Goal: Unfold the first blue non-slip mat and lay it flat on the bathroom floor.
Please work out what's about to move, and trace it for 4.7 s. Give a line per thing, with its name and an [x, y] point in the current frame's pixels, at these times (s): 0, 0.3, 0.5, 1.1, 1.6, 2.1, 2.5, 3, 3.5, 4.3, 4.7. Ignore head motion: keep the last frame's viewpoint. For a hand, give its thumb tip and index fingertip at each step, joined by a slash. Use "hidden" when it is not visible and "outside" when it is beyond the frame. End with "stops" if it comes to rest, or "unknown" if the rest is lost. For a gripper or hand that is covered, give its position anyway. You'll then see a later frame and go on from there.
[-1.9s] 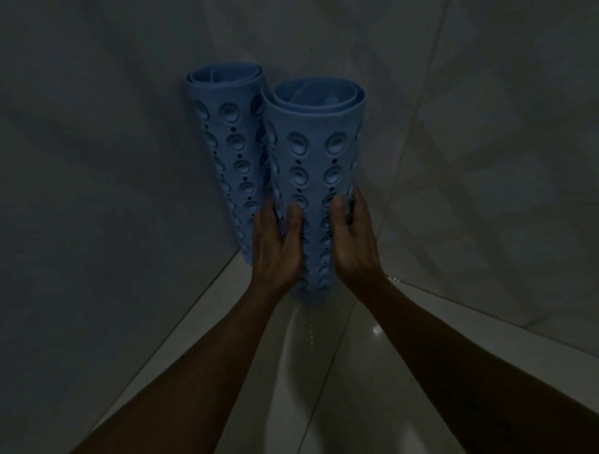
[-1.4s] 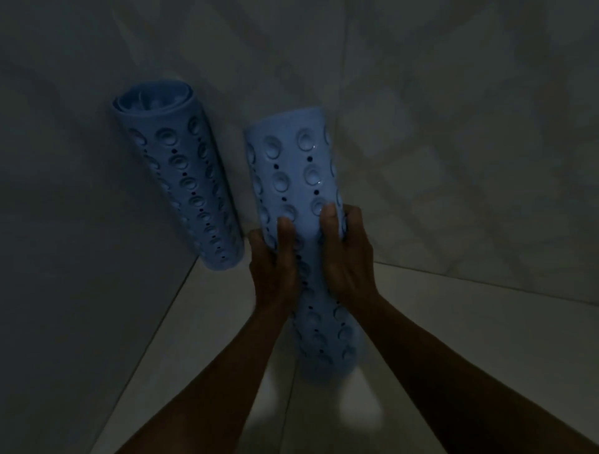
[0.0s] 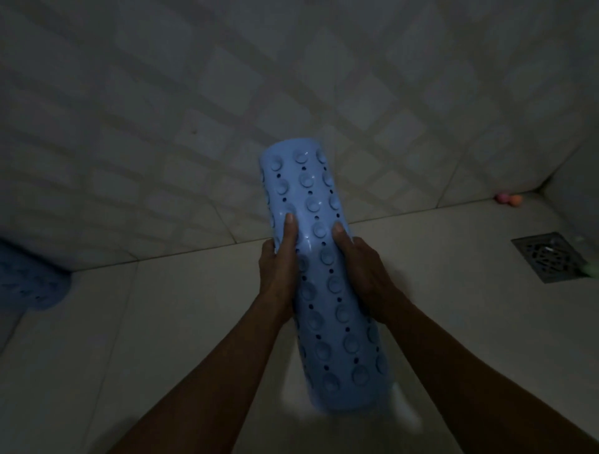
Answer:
blue non-slip bath mat: [321, 270] [349, 277] [364, 289] [410, 304] [412, 301] [399, 306] [388, 311] [368, 312] [359, 318] [349, 322] [345, 319]
left hand: [297, 212]/[299, 228] [334, 221]/[332, 229] [346, 236]/[346, 240] [412, 255]/[394, 263] [429, 269]/[396, 273] [422, 299]/[397, 292] [388, 304]/[370, 295] [350, 320]/[335, 315] [316, 341]/[302, 332] [274, 339]/[278, 341] [245, 339]/[252, 339]
right hand: [333, 224]/[322, 242] [364, 229]/[354, 247] [368, 236]/[368, 257] [421, 251]/[421, 272] [439, 260]/[432, 274] [421, 288]/[429, 267] [404, 301]/[412, 287] [358, 322]/[371, 298] [328, 322]/[346, 288] [299, 322]/[315, 301] [268, 324]/[290, 301]

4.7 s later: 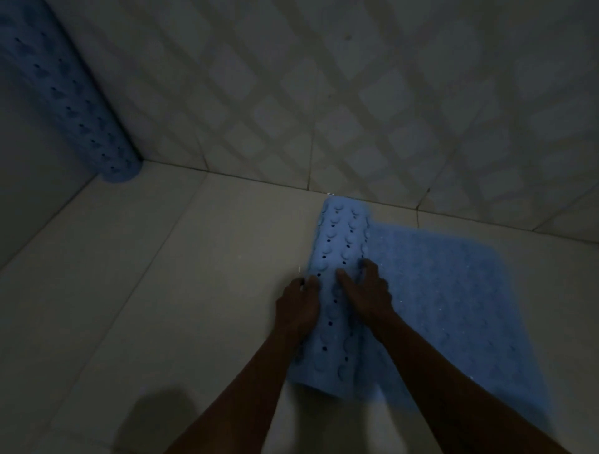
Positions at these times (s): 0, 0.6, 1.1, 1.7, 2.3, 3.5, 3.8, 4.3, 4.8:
blue non-slip bath mat: [398, 304] [395, 308] [379, 301] [360, 299] [362, 294] stops
left hand: [311, 275]/[310, 280] [285, 282]/[271, 278] [244, 303]/[235, 278] [213, 286]/[194, 259] [275, 241]/[268, 217] [278, 240]/[270, 219] [275, 292]/[264, 264] [272, 299]/[265, 270] [276, 299]/[272, 273]
right hand: [338, 271]/[362, 259] [305, 263]/[314, 258] [264, 266]/[268, 256] [263, 260]/[264, 248] [291, 239]/[302, 214] [293, 249]/[302, 227] [292, 302]/[303, 272] [288, 308]/[301, 276] [305, 315]/[313, 286]

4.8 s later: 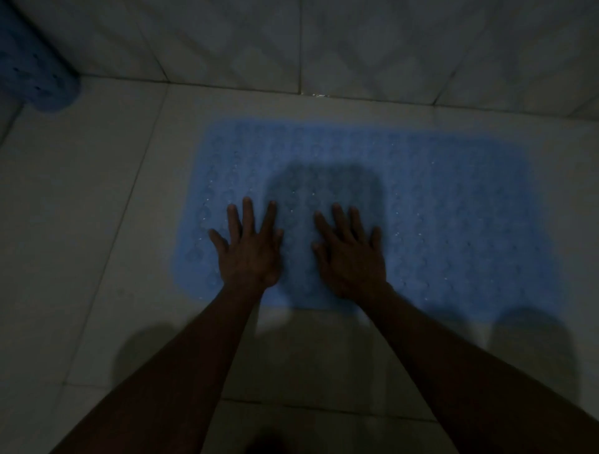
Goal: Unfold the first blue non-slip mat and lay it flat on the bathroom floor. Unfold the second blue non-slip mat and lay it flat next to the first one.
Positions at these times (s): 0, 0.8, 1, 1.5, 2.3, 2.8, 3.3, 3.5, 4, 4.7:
left hand: [280, 229]/[270, 200] [448, 245]/[437, 210] [447, 246]/[434, 213] [452, 242]/[439, 206] [433, 173]/[426, 149] [426, 174]/[426, 149] [418, 192]/[414, 165] [388, 220]/[385, 189] [212, 66]/[197, 23] outside
right hand: [315, 242]/[321, 210] [468, 248]/[488, 219] [470, 248]/[490, 220] [471, 241]/[487, 214] [459, 178]/[477, 154] [459, 175]/[471, 155] [454, 182]/[464, 162] [425, 202]/[434, 181] [275, 51]/[294, 19] outside

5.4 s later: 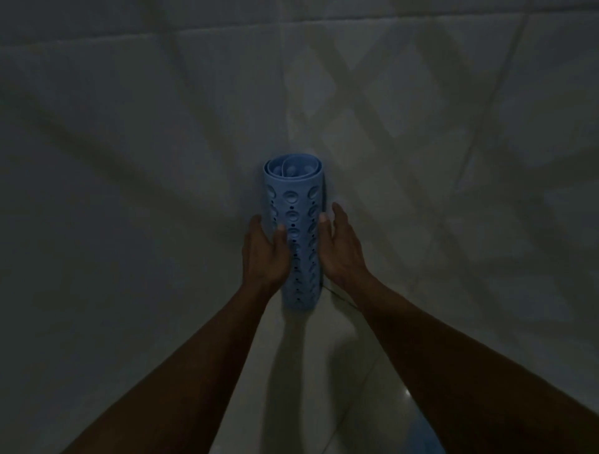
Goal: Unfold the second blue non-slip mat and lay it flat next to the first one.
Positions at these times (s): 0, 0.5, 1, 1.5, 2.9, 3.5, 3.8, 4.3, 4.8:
blue non-slip bath mat: [299, 234] [297, 237] [325, 278] [576, 307] hidden hidden hidden hidden hidden
left hand: [282, 220]/[257, 213] [285, 212]/[292, 208] [311, 209]/[313, 220] outside/[574, 216] unknown
right hand: [321, 211]/[336, 201] [304, 209]/[314, 203] [347, 210]/[347, 221] outside unknown

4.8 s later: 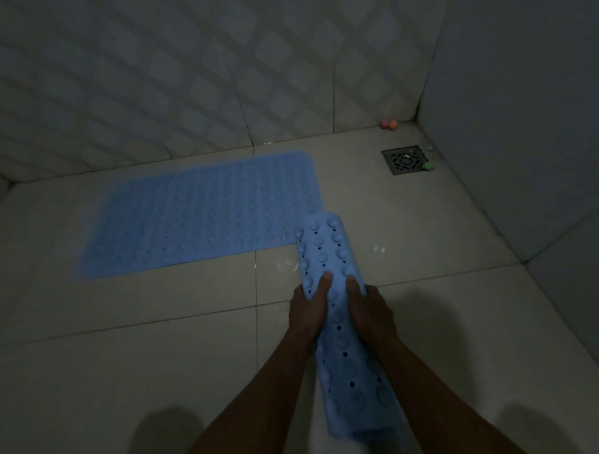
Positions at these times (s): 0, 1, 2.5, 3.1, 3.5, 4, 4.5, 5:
blue non-slip bath mat: [340, 318] [296, 327] [276, 334] [265, 338] [258, 337] [249, 340] [248, 343] [226, 342]
left hand: [334, 271]/[332, 276] [271, 294]/[260, 298] [230, 300]/[237, 303] [189, 306]/[199, 310] [177, 303]/[184, 313] [154, 323]/[147, 329] [129, 325]/[132, 333] [88, 340]/[93, 344]
right hand: [353, 273]/[355, 286] [293, 314]/[320, 293] [265, 312]/[277, 296] [221, 314]/[242, 295] [220, 319]/[233, 303] [170, 331]/[199, 304] [156, 337]/[177, 305] [116, 331]/[133, 312]

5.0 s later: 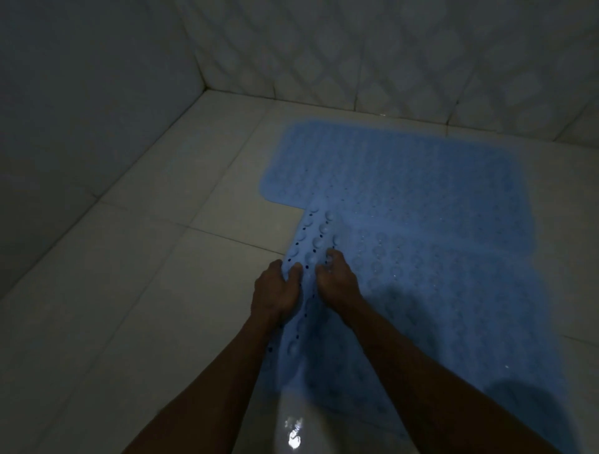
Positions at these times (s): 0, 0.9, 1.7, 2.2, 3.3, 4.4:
blue non-slip bath mat: [407, 323] [386, 309] [371, 309] stops
left hand: [299, 262]/[288, 265] [259, 247]/[247, 216] [288, 235]/[279, 211] [274, 277]/[265, 249] [309, 308]/[299, 277] [432, 355]/[422, 315]
right hand: [319, 265]/[327, 252] [307, 255]/[308, 238] [313, 245]/[325, 220] [288, 286]/[302, 257] [336, 329]/[348, 298] [467, 369]/[488, 343]

